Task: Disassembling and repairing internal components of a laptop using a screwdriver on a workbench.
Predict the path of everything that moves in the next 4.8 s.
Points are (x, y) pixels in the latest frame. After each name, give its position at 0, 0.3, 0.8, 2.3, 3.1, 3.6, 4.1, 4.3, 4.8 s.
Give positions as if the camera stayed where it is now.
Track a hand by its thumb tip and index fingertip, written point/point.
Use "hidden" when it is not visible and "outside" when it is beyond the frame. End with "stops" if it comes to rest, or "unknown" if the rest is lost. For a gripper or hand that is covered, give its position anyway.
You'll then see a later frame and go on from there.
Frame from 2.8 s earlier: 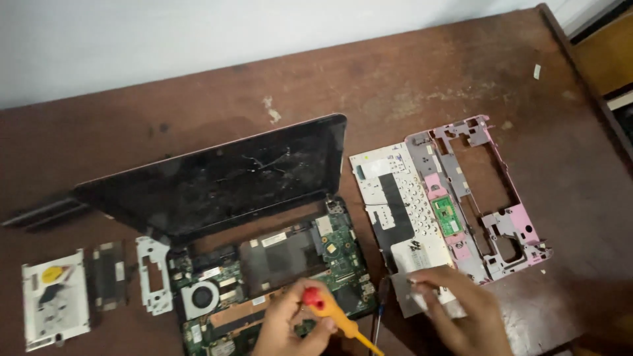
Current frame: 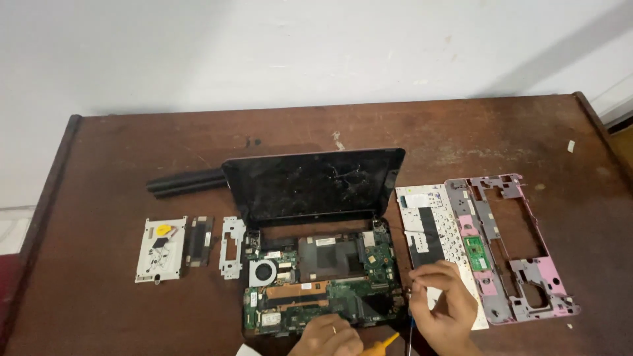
yellow screwdriver with red cap: (376, 349) (372, 355) (345, 320) hidden hidden (351, 324) (343, 320) (341, 317) (307, 286)
left hand: (376, 351)/(354, 354) outside/(355, 353) (343, 334)/(333, 316) unknown

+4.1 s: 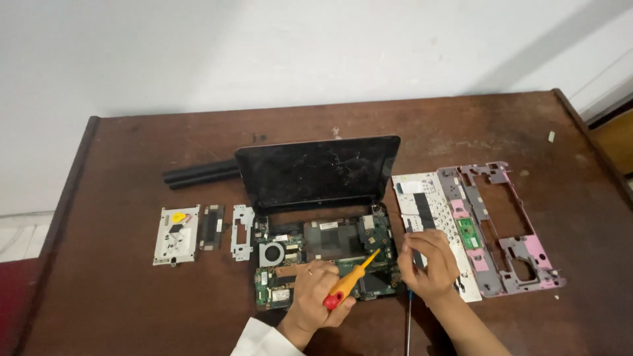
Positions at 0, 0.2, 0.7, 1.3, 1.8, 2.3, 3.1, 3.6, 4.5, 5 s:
yellow screwdriver with red cap: (350, 280) (349, 276) (318, 251) (323, 247) (325, 248) (326, 249) (334, 266) (335, 267) (353, 275) (366, 278)
small dark screw: hidden hidden (373, 256) (377, 248) (378, 248) (379, 245) (388, 244) (389, 246) hidden hidden
left hand: (350, 301)/(337, 282) (345, 296)/(335, 286) (294, 252)/(306, 243) (301, 248)/(312, 240) (302, 251)/(312, 240) (303, 252)/(313, 243) (323, 279)/(327, 262) (322, 279)/(328, 262) (349, 289)/(350, 286) (356, 298)/(356, 295)
right hand: (406, 242)/(406, 242) (406, 242)/(404, 241) (385, 247)/(382, 250) (385, 247)/(378, 244) (385, 247)/(379, 246) (387, 247)/(381, 244) (393, 245)/(384, 243) (394, 247)/(384, 244) (361, 305)/(359, 283) (370, 303)/(365, 276)

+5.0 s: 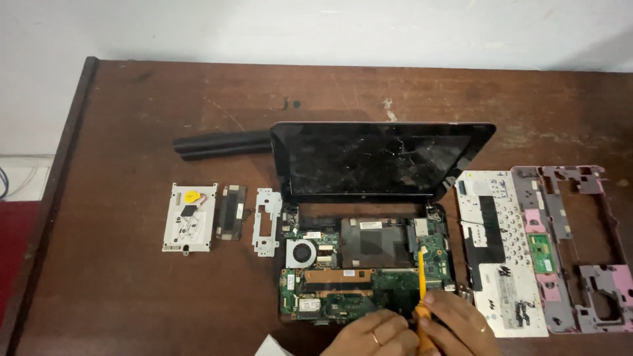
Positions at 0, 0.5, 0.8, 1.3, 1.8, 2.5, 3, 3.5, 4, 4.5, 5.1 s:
yellow screwdriver with red cap: (423, 309) (436, 307) (402, 275) (365, 248) (337, 242) (327, 230) (319, 230) (321, 236) (323, 234) (326, 232) (339, 228)
small dark screw: hidden (386, 255) (337, 249) (316, 233) hidden hidden hidden hidden hidden hidden hidden
left hand: (418, 345)/(418, 340) (332, 297)/(333, 278) (328, 291)/(326, 257) (325, 297)/(322, 257) (326, 294)/(321, 252) (327, 242)/(323, 212) (326, 240)/(329, 218) (315, 243)/(340, 225) (316, 237)/(334, 231) (319, 240)/(342, 221) (319, 236)/(334, 237)
right hand: (426, 340)/(422, 306) (444, 331)/(442, 299) (386, 273)/(392, 260) (350, 249)/(354, 238) (331, 255)/(331, 237) (306, 236)/(351, 231) (310, 254)/(309, 214) (326, 257)/(336, 237) (304, 262)/(358, 244) (325, 249)/(340, 229) (351, 260)/(305, 227)

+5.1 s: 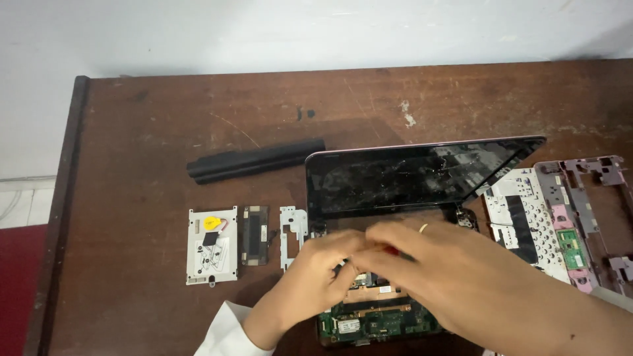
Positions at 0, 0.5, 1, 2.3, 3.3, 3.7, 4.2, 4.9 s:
yellow screwdriver with red cap: (386, 249) (374, 257) (370, 258) (359, 253) (403, 277) (402, 278) (403, 283) (382, 305)
left hand: (363, 259)/(380, 259) (377, 272)/(388, 246) (357, 260)/(369, 258) (370, 267)/(373, 254) (399, 269)/(393, 265) (401, 270)/(392, 268) (403, 276)/(392, 273) (370, 302)/(357, 290)
right hand: (401, 282)/(351, 253) (357, 279)/(411, 266) (385, 292)/(373, 254) (450, 295)/(459, 246) (531, 316)/(543, 312) (525, 316)/(529, 311) (527, 312)/(532, 309) (464, 279)/(460, 278)

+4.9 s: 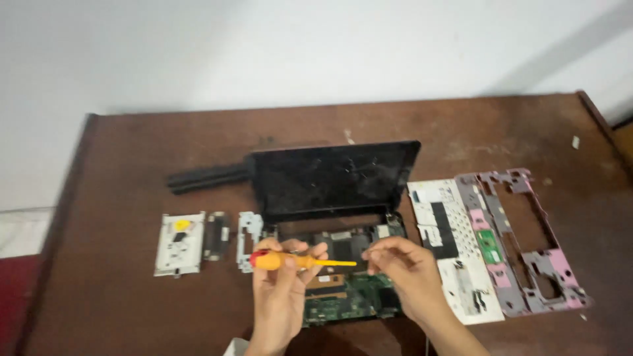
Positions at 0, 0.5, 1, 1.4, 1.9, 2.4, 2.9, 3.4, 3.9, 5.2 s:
yellow screwdriver with red cap: (300, 262) (296, 265) (298, 263) (298, 263) (295, 270) (383, 264) (452, 241) (421, 210) (421, 205) (423, 195)
small dark screw: hidden (359, 262) (359, 259) (358, 259) (348, 233) (383, 222) (408, 215) (392, 199) (393, 198) hidden
left hand: (289, 258)/(283, 252) (285, 259)/(278, 255) (286, 258)/(280, 252) (292, 258)/(282, 254) (307, 276)/(300, 268) (429, 304)/(423, 270) (403, 242)/(387, 218) (387, 248)/(388, 222) (386, 242)/(388, 223) (424, 197)/(416, 195)
right hand: (376, 253)/(374, 253) (369, 263)/(364, 263) (366, 261)/(361, 260) (365, 260)/(360, 256) (370, 265)/(375, 234) (397, 311)/(400, 305) (473, 249)/(459, 256) (431, 224)/(436, 199) (428, 217)/(435, 194) (409, 177)/(446, 214)

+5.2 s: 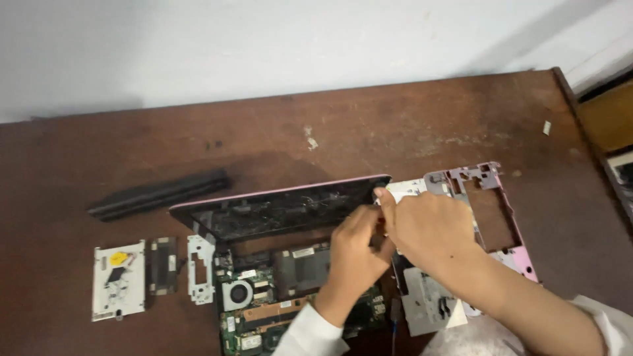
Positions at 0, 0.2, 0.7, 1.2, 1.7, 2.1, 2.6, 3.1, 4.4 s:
yellow screwdriver with red cap: (391, 224) (392, 222) (381, 223) (377, 229) (373, 235) (389, 237) (383, 244) (394, 237) (376, 235)
left hand: (392, 228)/(384, 227) (395, 230)/(395, 223) (377, 235)/(385, 212) (373, 223)/(379, 229) (365, 232)/(382, 223) (383, 233)/(389, 233) (371, 234)/(389, 232) (381, 231)/(389, 228) (351, 226)/(368, 214)
right hand: (377, 197)/(417, 239) (389, 227)/(389, 205) (434, 233)/(381, 214) (391, 248)/(364, 222) (376, 237)/(412, 252) (376, 243)/(405, 245) (373, 249)/(399, 250) (402, 264)/(405, 230) (381, 244)/(385, 248)

